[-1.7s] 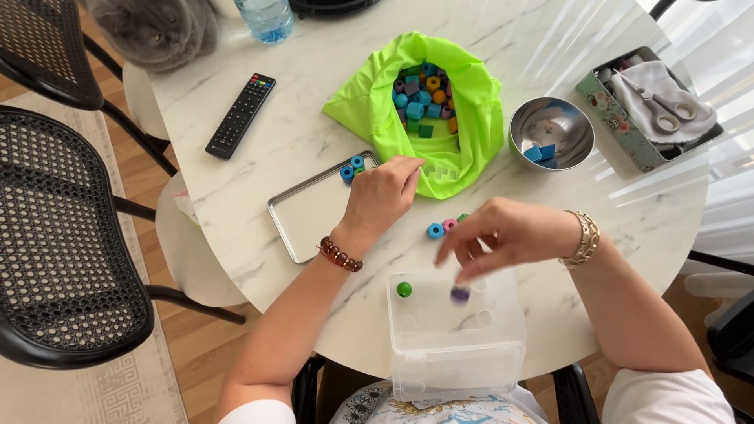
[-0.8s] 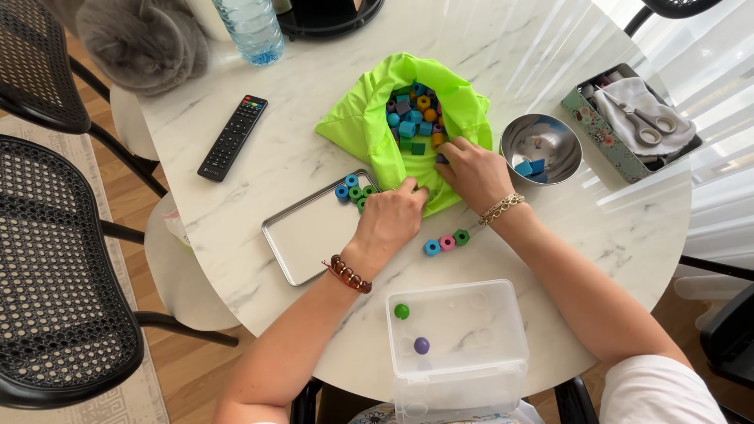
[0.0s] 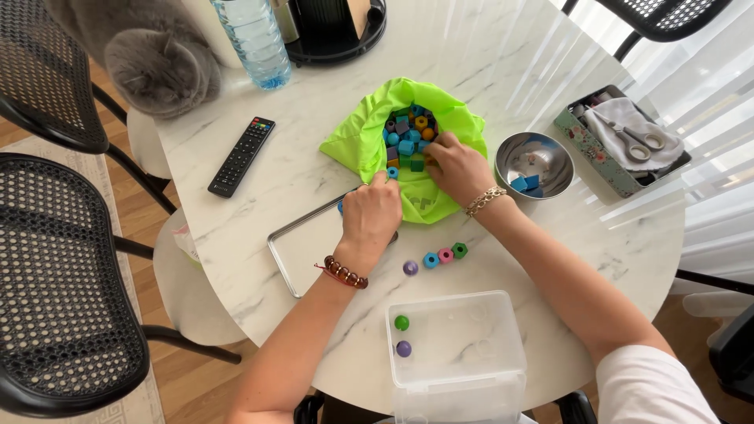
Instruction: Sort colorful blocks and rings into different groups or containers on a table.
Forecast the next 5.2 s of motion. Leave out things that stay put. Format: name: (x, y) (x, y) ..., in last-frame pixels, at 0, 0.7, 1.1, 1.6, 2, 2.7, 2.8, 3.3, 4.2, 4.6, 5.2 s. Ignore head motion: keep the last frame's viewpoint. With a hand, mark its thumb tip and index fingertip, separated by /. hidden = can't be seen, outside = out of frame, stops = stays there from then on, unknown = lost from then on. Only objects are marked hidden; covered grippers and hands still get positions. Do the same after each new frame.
yellow ring bead: (428, 134) (453, 183) (468, 191) (463, 192) (453, 201) (379, 204) (360, 215) hidden hidden (347, 218) (347, 218)
green cube block: (417, 166) (417, 166) (417, 166) (417, 166) (417, 166) (417, 166) (417, 166) (417, 166) (457, 153) (543, 153) (509, 224)
small steel bowl: (534, 165) (534, 165) (534, 165) (534, 165) (534, 165) (534, 165) (534, 165) (534, 165) (534, 165) (534, 165) (518, 220)
left hand: (393, 188)/(387, 196) (384, 305)/(384, 278) (385, 317)/(364, 335) (400, 320)/(397, 342) (392, 268)/(403, 294) (388, 220)/(379, 203) (369, 226)/(358, 214) (361, 222)/(347, 202) (413, 185)/(414, 179) (426, 198)/(429, 191) (427, 200)/(430, 193)
right hand: (432, 164)/(430, 153) (453, 191)/(450, 174) (463, 196)/(465, 180) (458, 196)/(459, 180) (464, 194)/(448, 194) (453, 219)/(444, 196) (452, 215)/(446, 193) (464, 182)/(457, 170) (457, 164)/(452, 140) (532, 164)/(537, 144) (550, 199)/(532, 187)

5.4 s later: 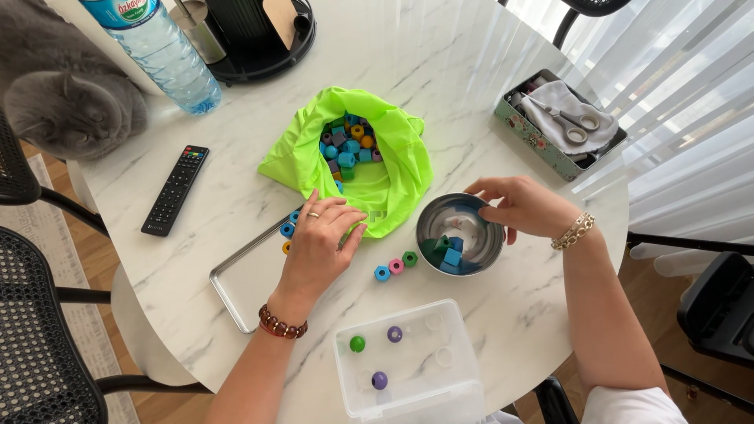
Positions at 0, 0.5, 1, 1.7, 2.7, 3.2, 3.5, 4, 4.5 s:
small steel bowl: (461, 234) (457, 250) stops
orange round bead: hidden hidden (383, 155) (378, 157) (350, 208) (349, 229) (349, 254) (350, 301) (350, 360)
orange round bead: hidden hidden hidden (365, 158) (377, 162) (354, 210) (355, 234) (357, 279) (359, 334)
magenta round bead: hidden hidden hidden hidden (360, 218) (360, 218) (374, 238) (403, 280) (440, 333)
left hand: (366, 225)/(368, 217) (383, 235)/(365, 206) (385, 239)/(360, 210) (381, 237)/(363, 214) (336, 183)/(357, 187) (347, 185)/(361, 185) (298, 192)/(318, 206) (377, 349)/(374, 346) (320, 321)/(327, 335)
right hand: (489, 213)/(472, 202) (428, 178)/(419, 162) (395, 162)/(393, 158) (379, 166)/(382, 155) (378, 172)/(379, 162) (385, 175)/(370, 158) (425, 216)/(406, 195) (462, 303)/(450, 290) (486, 283)/(476, 273)

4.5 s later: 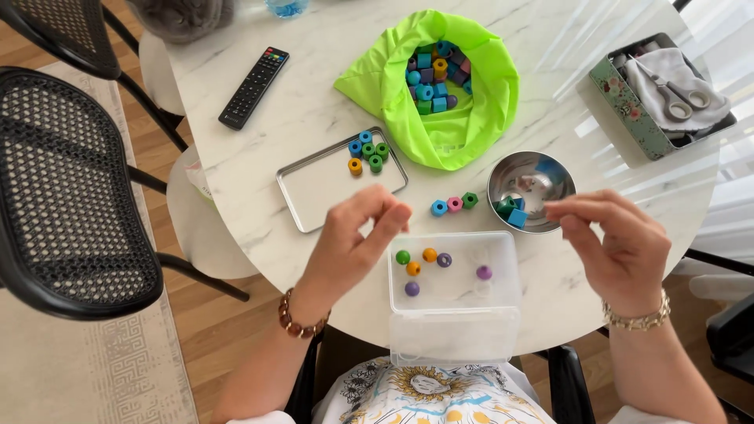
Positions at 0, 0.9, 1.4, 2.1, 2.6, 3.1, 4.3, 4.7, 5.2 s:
blue hexagonal bead: hidden hidden (436, 82) (435, 183) stops
blue hexagonal bead: hidden (438, 87) (451, 95) (451, 176) (451, 185) stops
blue hexagonal bead: hidden hidden hidden hidden hidden (441, 82) (463, 179) stops
green hexagonal bead: (424, 107) (424, 107) (424, 107) (424, 107) (424, 107) (424, 107) (421, 104) (435, 122) (452, 151)
left hand: (408, 212)/(402, 233) (411, 101)/(419, 87) (439, 93)/(436, 77) (425, 192)/(439, 175) (430, 175)/(444, 159) (430, 161)/(435, 145) (456, 181)/(429, 143) (444, 150)/(424, 133) (450, 161)/(443, 149)
right hand: (562, 219)/(557, 206) (447, 99)/(449, 86) (450, 108)/(449, 90) (463, 181)/(454, 172) (464, 104)/(453, 99) (439, 93)/(439, 79) (426, 113)/(416, 95) (442, 133)/(435, 111) (455, 165)/(454, 142)

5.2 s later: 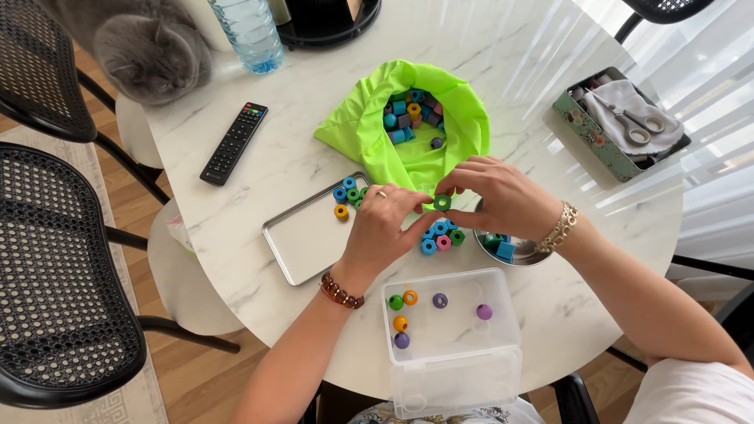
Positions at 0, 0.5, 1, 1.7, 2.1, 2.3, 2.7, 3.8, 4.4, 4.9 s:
green hexagonal bead: (442, 203) (431, 217) (433, 226) stops
blue cube block: (397, 137) (397, 137) (397, 137) (427, 149) (520, 221) (511, 218) (511, 218) hidden hidden hidden
blue ring bead: hidden hidden hidden hidden (400, 133) (400, 133) (400, 133) (410, 211) (374, 215) (369, 210)
left hand: (441, 213)/(433, 202) (419, 230)/(415, 232) (411, 210)/(421, 202) (412, 210)/(420, 201) (411, 208)/(420, 202) (412, 203)/(422, 199) (415, 208)/(426, 185) (346, 176)/(354, 171) (390, 199)/(391, 196) (430, 233)/(426, 228)
right hand: (446, 215)/(443, 193) (441, 223)/(439, 217) (423, 140)/(413, 132) (431, 163)/(431, 140) (519, 232)/(513, 213) (534, 217)/(520, 202) (450, 142)/(441, 131) (418, 219)/(408, 203) (438, 134)/(429, 122) (442, 153)/(434, 140)

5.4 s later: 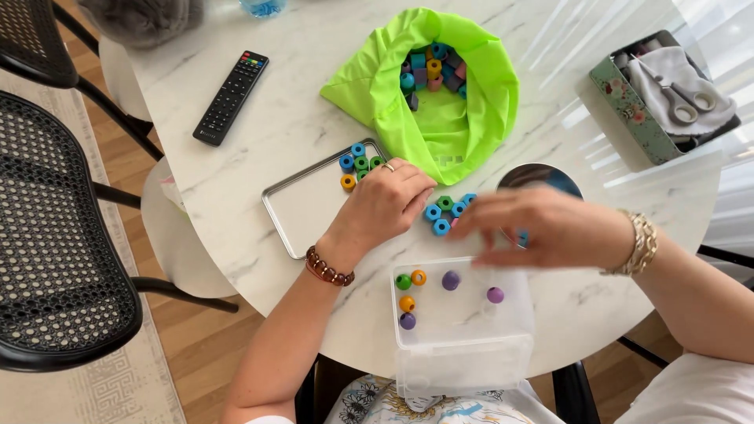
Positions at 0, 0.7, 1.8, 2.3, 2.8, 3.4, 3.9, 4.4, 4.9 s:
purple cube block: (412, 102) (407, 105) (524, 208) stops
yellow hexagonal bead: (434, 67) (434, 67) (434, 67) (434, 67) (432, 69) (426, 194) stops
purple cube block: hidden hidden hidden hidden hidden (425, 100) (422, 98) (429, 97) (529, 192)
left hand: (426, 191)/(430, 184) (436, 205)/(438, 181) (404, 176)/(423, 178) (422, 184)/(443, 171) (413, 180)/(432, 167) (405, 181)/(415, 179) (408, 184)/(418, 178) (409, 181)/(420, 176) (415, 185)/(423, 175)
right hand: (483, 258)/(460, 241) (415, 117)/(404, 95) (552, 188)/(531, 169) (458, 90)/(443, 79) (432, 88)/(430, 72) (432, 191)/(434, 187) (422, 109)/(426, 93) (426, 111)/(423, 94) (534, 204)/(522, 186)

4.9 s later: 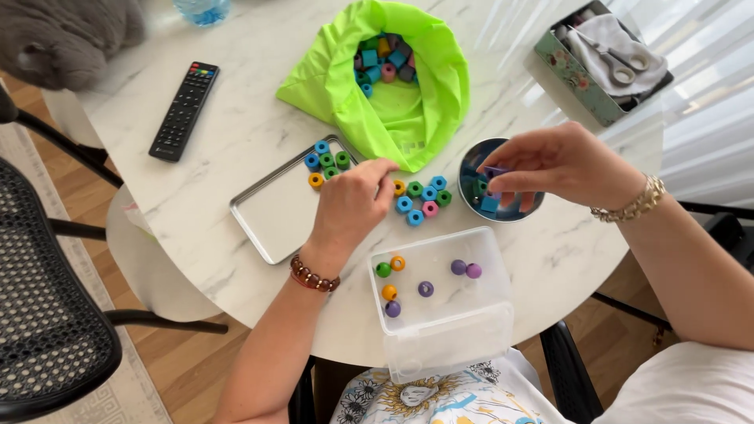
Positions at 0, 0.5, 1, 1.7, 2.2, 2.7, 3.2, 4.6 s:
purple cube block: (495, 172) (506, 200) stops
purple hexagonal bead: hidden hidden hidden (401, 101) (468, 149) (430, 194) (415, 183) (415, 183)
pink ring bead: (388, 72) (388, 72) (388, 72) (388, 72) (388, 72) (388, 72) (388, 72) (426, 120)
left hand: (386, 178)/(393, 167) (388, 175)/(400, 168) (387, 179)/(401, 168) (383, 176)/(398, 165) (378, 168)/(393, 156) (380, 174)/(393, 163) (378, 187)/(388, 180) (374, 162)/(382, 147)
right hand: (501, 184)/(489, 168) (527, 170)/(520, 165) (419, 92)/(409, 87) (409, 111)/(398, 93) (468, 166)/(473, 137) (441, 199)/(430, 181) (426, 164)/(442, 171) (425, 129)/(425, 116)

